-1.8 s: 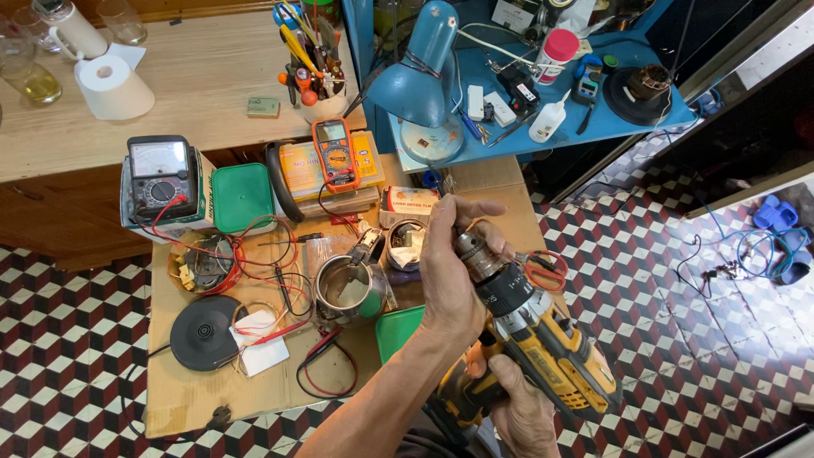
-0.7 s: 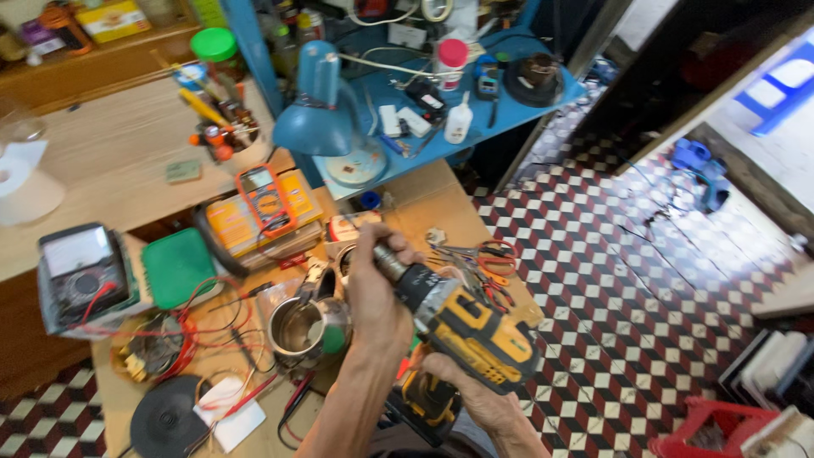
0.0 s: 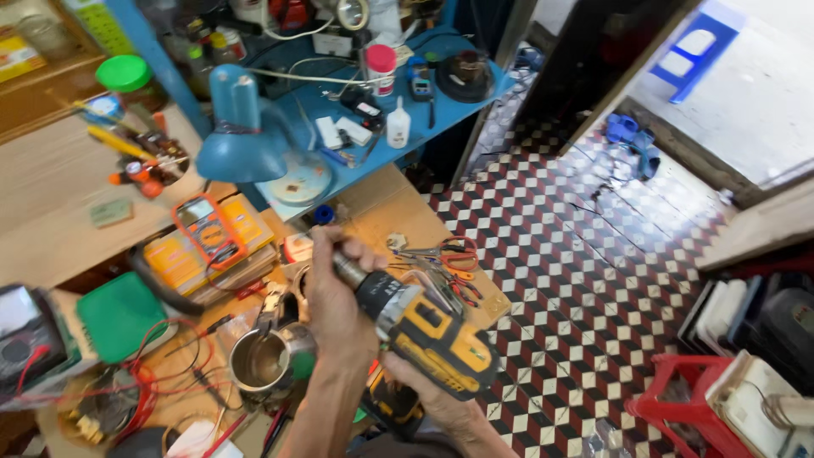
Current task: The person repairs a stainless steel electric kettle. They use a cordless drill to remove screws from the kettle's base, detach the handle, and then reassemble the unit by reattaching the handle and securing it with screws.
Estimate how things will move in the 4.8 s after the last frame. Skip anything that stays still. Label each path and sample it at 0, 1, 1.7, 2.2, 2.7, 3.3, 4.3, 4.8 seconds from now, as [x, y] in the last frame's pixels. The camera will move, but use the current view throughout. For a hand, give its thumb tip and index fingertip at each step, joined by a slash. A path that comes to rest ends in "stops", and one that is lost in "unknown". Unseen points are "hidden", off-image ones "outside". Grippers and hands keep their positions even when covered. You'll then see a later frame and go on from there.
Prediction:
yellow and black cordless drill: [426, 337] [445, 337] [524, 300] [464, 257] [437, 263] [427, 272] [422, 286] [403, 286]
stainless steel electric kettle: [270, 358] [270, 358] [270, 358] [270, 358] [281, 349] [289, 347] [249, 361] [238, 375]
left hand: [320, 230]/[348, 232] [446, 268]/[446, 291] [350, 371]/[352, 359] [294, 378]/[282, 373] [315, 320]/[276, 312] [322, 316]/[300, 307] [301, 354]/[276, 348] [300, 357]/[276, 354]
right hand: [394, 363]/[398, 349] [456, 362]/[426, 346] [501, 324]/[491, 298] [455, 277]/[448, 269] [421, 296]/[410, 287] [411, 307]/[404, 299] [418, 329]/[432, 322] [400, 327]/[410, 322]

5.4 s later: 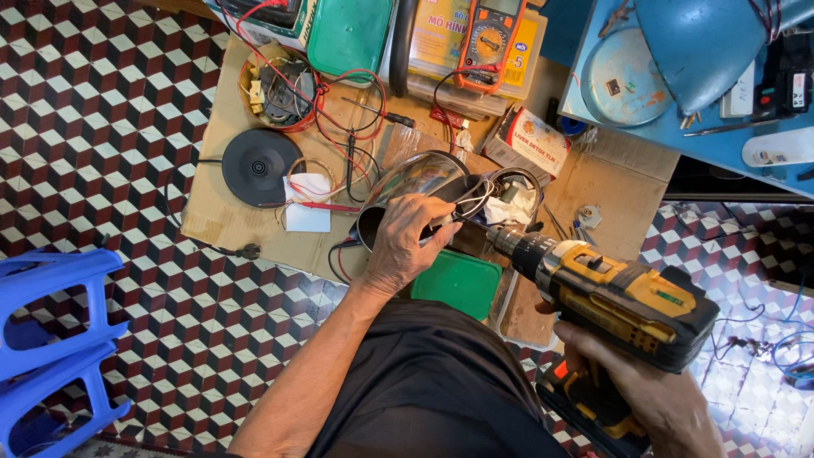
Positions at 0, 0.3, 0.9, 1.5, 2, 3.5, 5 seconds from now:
yellow and black cordless drill: [610, 300] [609, 298] [596, 300] [593, 280] [583, 271] [555, 262] [577, 256]
right hand: [564, 331]/[574, 334] [564, 332]/[566, 322] [557, 334]/[566, 315] [555, 320]/[558, 290] [557, 312]/[548, 279] [544, 316]/[552, 270] [541, 287]/[521, 186]

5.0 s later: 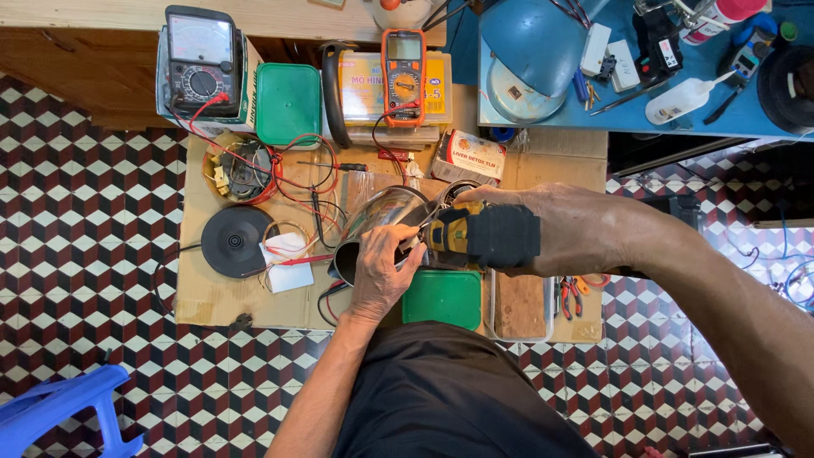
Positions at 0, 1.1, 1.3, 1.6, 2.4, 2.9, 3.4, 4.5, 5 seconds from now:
yellow and black cordless drill: [483, 237] [598, 185] [586, 183] [591, 172] stops
stainless steel electric kettle: [382, 229] [385, 229] [365, 225] [363, 222] [370, 233] [371, 231] stops
left hand: [422, 247]/[411, 235] [398, 235]/[390, 198] [389, 242]/[393, 207] [394, 248]/[414, 224] [348, 242]/[326, 212] [337, 242]/[324, 209] [343, 231]/[331, 194] stops
right hand: [486, 274]/[448, 196] [588, 181]/[583, 185] [573, 184]/[568, 191] [586, 192]/[597, 190] [424, 251]/[425, 240] [419, 249]/[423, 242] [435, 259]/[430, 245] stops

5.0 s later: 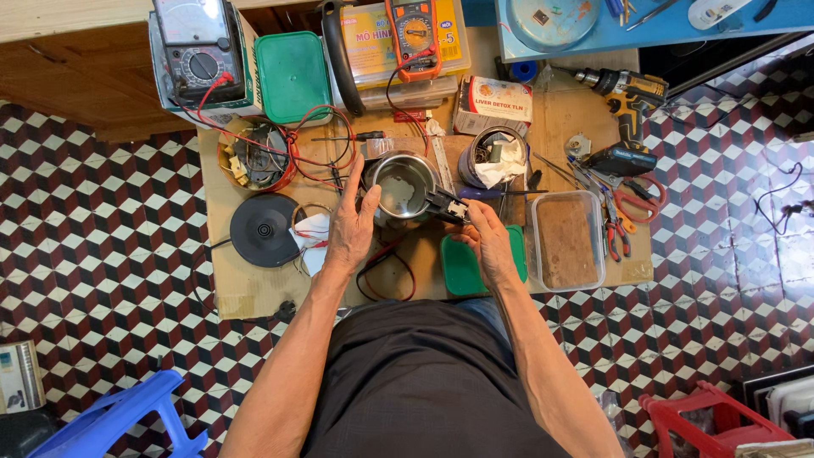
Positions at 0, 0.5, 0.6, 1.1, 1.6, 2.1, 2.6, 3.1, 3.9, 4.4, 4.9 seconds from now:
small black plastic cap: [534, 179] [534, 179] [534, 179] [534, 179] [534, 179] [534, 179] [534, 179] [534, 179] [554, 186] [557, 197] [547, 196]
right hand: [474, 207]/[461, 201] [469, 208]/[458, 204] [459, 212]/[457, 203] [472, 207]/[459, 203] [482, 213]/[471, 204] [438, 219]/[456, 186] [488, 229]/[504, 209] [531, 183]/[537, 175] [567, 179]/[558, 170] [560, 200]/[543, 194] [562, 199]/[545, 203]

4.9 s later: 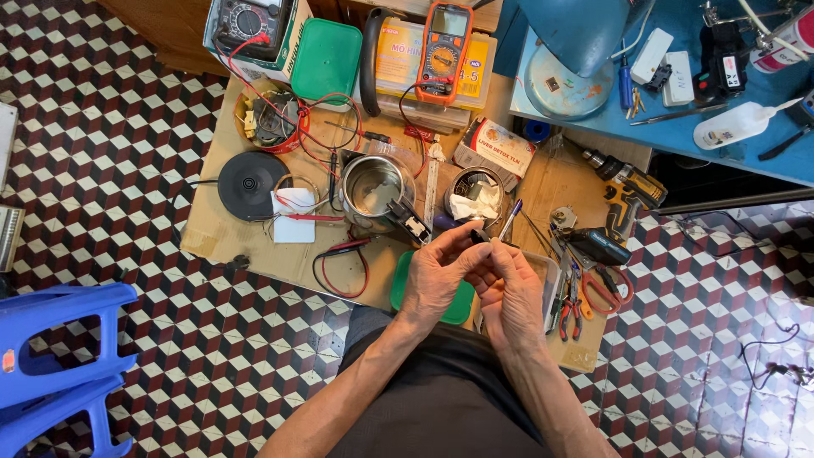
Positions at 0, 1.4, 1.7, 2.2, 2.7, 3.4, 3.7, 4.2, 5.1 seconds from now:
small black plastic cap: [480, 237] [460, 275] [440, 281] [450, 279] [457, 230] [461, 210] [456, 206] [471, 196] [476, 155]
green and black utility knife: hidden [588, 290] [588, 290] [588, 290] [601, 289] [589, 243] [574, 233] [564, 205] [549, 48]
left hand: [481, 251]/[480, 226] [461, 271]/[471, 261] [445, 277]/[450, 265] [456, 270]/[460, 264] [451, 227]/[461, 217] [456, 211]/[458, 193] [455, 214]/[453, 190] [477, 205]/[473, 176] [475, 151]/[478, 129]
right hand: [505, 249]/[492, 248] [477, 280]/[474, 272] [536, 294]/[530, 290] [544, 302]/[564, 298] [564, 304]/[580, 301] [512, 230]/[484, 208] [493, 238]/[485, 197] [494, 219]/[483, 190] [499, 167]/[486, 145]

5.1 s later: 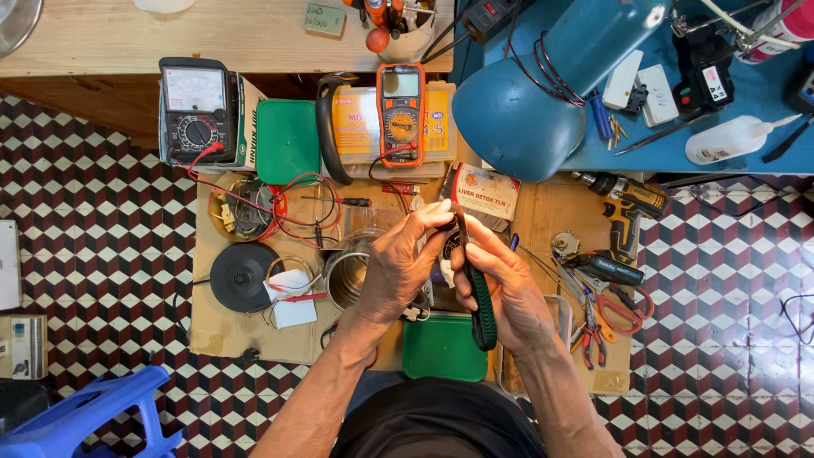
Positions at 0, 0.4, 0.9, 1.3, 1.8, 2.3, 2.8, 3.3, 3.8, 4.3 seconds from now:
small black plastic cap: [450, 229] [453, 225] [452, 216] [450, 223] [453, 234] [454, 230] [453, 231] [454, 234] [465, 256] [445, 330]
green and black utility knife: [478, 293] [471, 290] [519, 304] [522, 321] [503, 335] [501, 327] [496, 321] [499, 318] [557, 297] [547, 321]
left hand: [447, 235]/[444, 213] [450, 236]/[450, 216] [448, 228]/[449, 200] [437, 228]/[455, 203] [442, 236]/[455, 212] [437, 236]/[454, 218] [440, 237]/[456, 220] [439, 236]/[463, 237] [454, 265]/[466, 248] [449, 340]/[445, 334]
right hand: [476, 248]/[460, 215] [476, 242]/[460, 211] [522, 248]/[510, 213] [519, 243]/[488, 211] [494, 251]/[463, 221] [493, 247]/[462, 232] [494, 249]/[459, 241] [497, 249]/[464, 238] [552, 254]/[548, 241] [465, 356]/[462, 324]

